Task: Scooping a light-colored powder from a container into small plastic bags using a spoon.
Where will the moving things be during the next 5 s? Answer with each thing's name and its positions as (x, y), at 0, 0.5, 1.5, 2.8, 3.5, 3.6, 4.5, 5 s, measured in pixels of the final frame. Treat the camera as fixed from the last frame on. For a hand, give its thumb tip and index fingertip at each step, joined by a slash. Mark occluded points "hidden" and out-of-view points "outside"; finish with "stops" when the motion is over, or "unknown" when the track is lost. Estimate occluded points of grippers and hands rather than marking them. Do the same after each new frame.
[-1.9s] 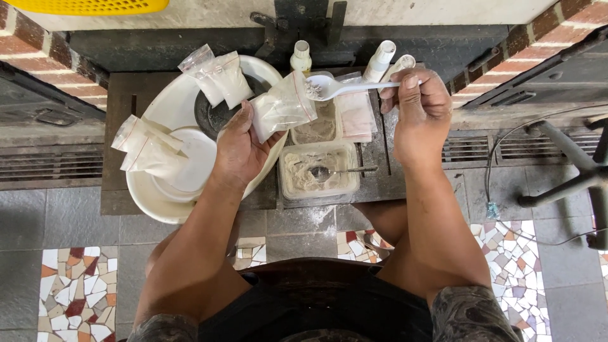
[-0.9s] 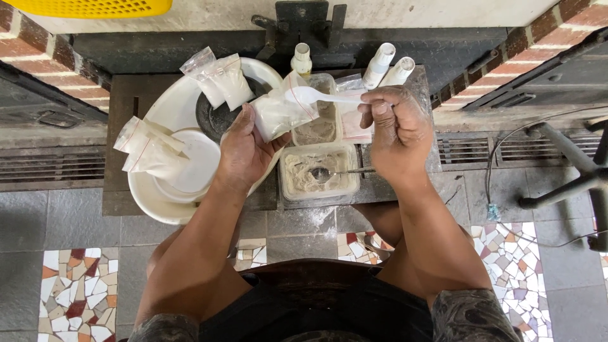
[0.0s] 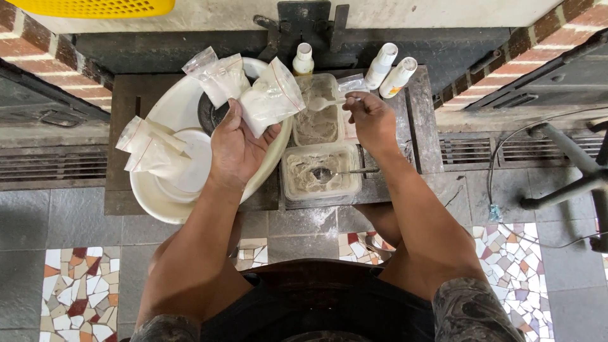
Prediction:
small clear zip bag of powder: (271, 98) (272, 100) (279, 106) (266, 96) (268, 99) (269, 99) (279, 103) (286, 110)
white plastic spoon: (335, 102) (330, 105) (362, 87) (360, 82) (329, 106) (328, 105) (362, 85) (346, 98)
left hand: (228, 98)/(256, 93) (231, 99)/(257, 94) (236, 102)/(262, 101) (225, 97)/(252, 88) (227, 97)/(252, 92) (228, 97)/(254, 93) (239, 102)/(258, 97) (244, 104)/(269, 103)
right hand: (352, 100)/(348, 98) (340, 109)/(337, 105) (422, 80)/(401, 82) (404, 81)/(392, 83) (343, 116)/(338, 109) (341, 116)/(337, 110) (419, 80)/(409, 82) (391, 95)/(374, 97)

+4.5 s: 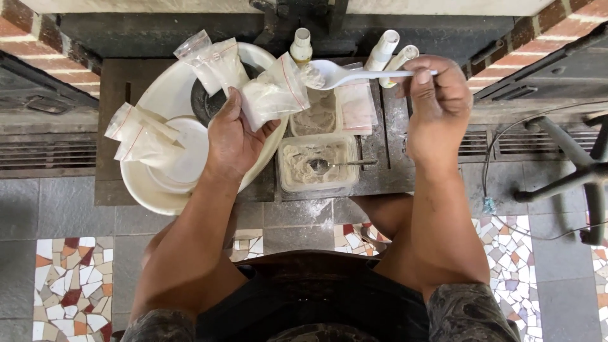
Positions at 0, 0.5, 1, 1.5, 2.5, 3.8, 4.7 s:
white plastic spoon: (361, 74) (345, 88) (337, 91) (361, 76) (330, 91) (317, 99) (327, 93)
left hand: (232, 91)/(253, 85) (237, 93)/(264, 92) (233, 90)/(260, 89) (223, 86)/(246, 75) (219, 83)/(251, 81) stops
right hand: (421, 70)/(410, 71) (392, 85)/(374, 87) (392, 90)/(373, 90) (403, 71)/(392, 72) (342, 101)/(337, 93) (329, 104)/(325, 97) (340, 95)/(335, 90)

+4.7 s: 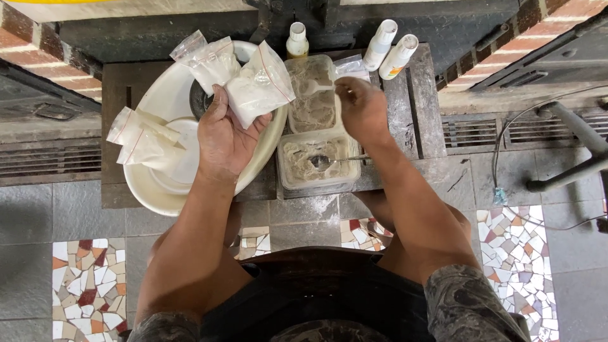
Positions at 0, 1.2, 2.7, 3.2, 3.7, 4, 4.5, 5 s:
small clear zip bag of powder: (260, 85) (276, 95) (260, 85) (262, 88) (265, 86) (269, 89) (272, 91) (261, 84)
white plastic spoon: (326, 87) (355, 75) (328, 93) (326, 88) (354, 59) (345, 70) (327, 85) (347, 75)
left hand: (214, 84)/(245, 80) (233, 90)/(259, 84) (210, 81)/(243, 77) (213, 82)/(246, 76) (220, 87)/(240, 75) (225, 90)/(247, 80) (227, 89)/(251, 82) (218, 87)/(238, 76)
right hand: (340, 89)/(334, 84) (407, 66)/(396, 66) (344, 96)/(340, 91) (343, 95)/(338, 88) (407, 60)/(398, 58) (396, 69)/(388, 65) (372, 89)/(356, 89) (385, 83)/(380, 94)

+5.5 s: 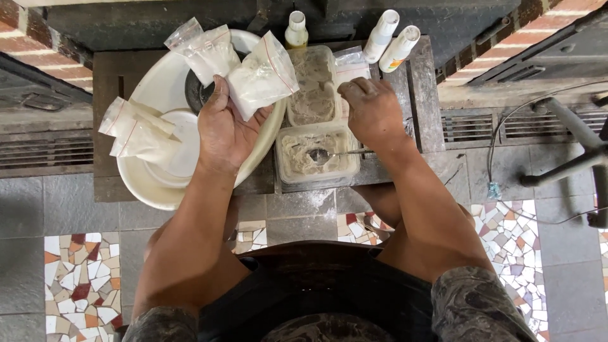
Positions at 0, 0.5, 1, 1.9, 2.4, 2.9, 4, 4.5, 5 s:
small clear zip bag of powder: (262, 76) (264, 77) (265, 78) (274, 83) (282, 89) (286, 93) (271, 82) (254, 74) (256, 76)
white plastic spoon: (342, 92) (342, 91) (339, 92) (364, 58) (351, 70) (332, 92) (357, 69) (326, 87) (312, 106)
left hand: (213, 74)/(245, 70) (214, 73)/(246, 70) (215, 73)/(248, 69) (228, 81)/(253, 73) (237, 84)/(263, 78) (238, 85)/(269, 83) (225, 81)/(253, 67) (209, 79)/(232, 66) (210, 79)/(236, 67)
right hand: (348, 91)/(340, 92) (361, 86)/(350, 84) (357, 87)/(347, 85) (431, 50)/(419, 50) (404, 65)/(388, 67) (364, 94)/(349, 91) (414, 72)/(396, 75) (347, 77)/(345, 82) (319, 94)/(322, 101)

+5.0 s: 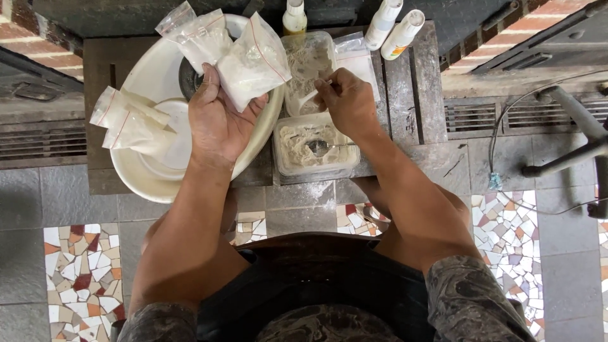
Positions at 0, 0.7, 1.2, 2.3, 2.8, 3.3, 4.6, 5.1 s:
white plastic spoon: (311, 95) (333, 92) (338, 90) (340, 84) (330, 75) (331, 80) (316, 71) (311, 61)
left hand: (204, 66)/(231, 53) (206, 66)/(232, 52) (207, 65)/(233, 48) (210, 65)/(238, 50) (209, 65)/(238, 49) (205, 59)/(238, 53) (197, 59)/(233, 54) (196, 57)/(235, 51)
right hand: (318, 82)/(322, 90) (346, 80)/(342, 79) (356, 76)/(348, 77) (352, 76)/(346, 73) (365, 89)/(340, 71) (338, 76)/(333, 77) (323, 76)/(322, 87) (324, 72)/(318, 74)

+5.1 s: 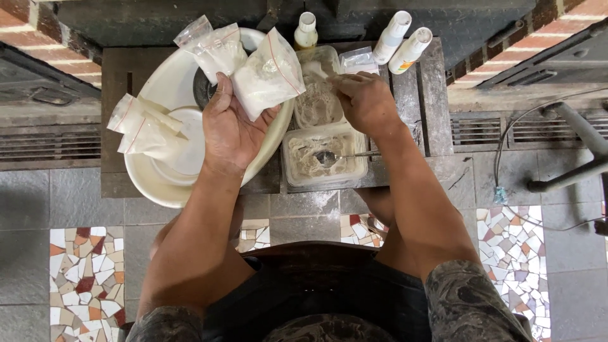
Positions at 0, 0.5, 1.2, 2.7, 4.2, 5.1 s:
white plastic spoon: (322, 74) (322, 88) (316, 90) (329, 79) (338, 83) (331, 87)
left hand: (214, 69)/(251, 64) (216, 69)/(251, 63) (216, 68)/(252, 62) (220, 71)/(256, 66) (217, 73)/(254, 69) (223, 71)/(263, 69)
right hand: (334, 85)/(328, 87) (327, 92)/(327, 105) (325, 94)/(323, 106) (338, 82)/(337, 82) (344, 75)/(345, 76) (339, 77)/(340, 78)

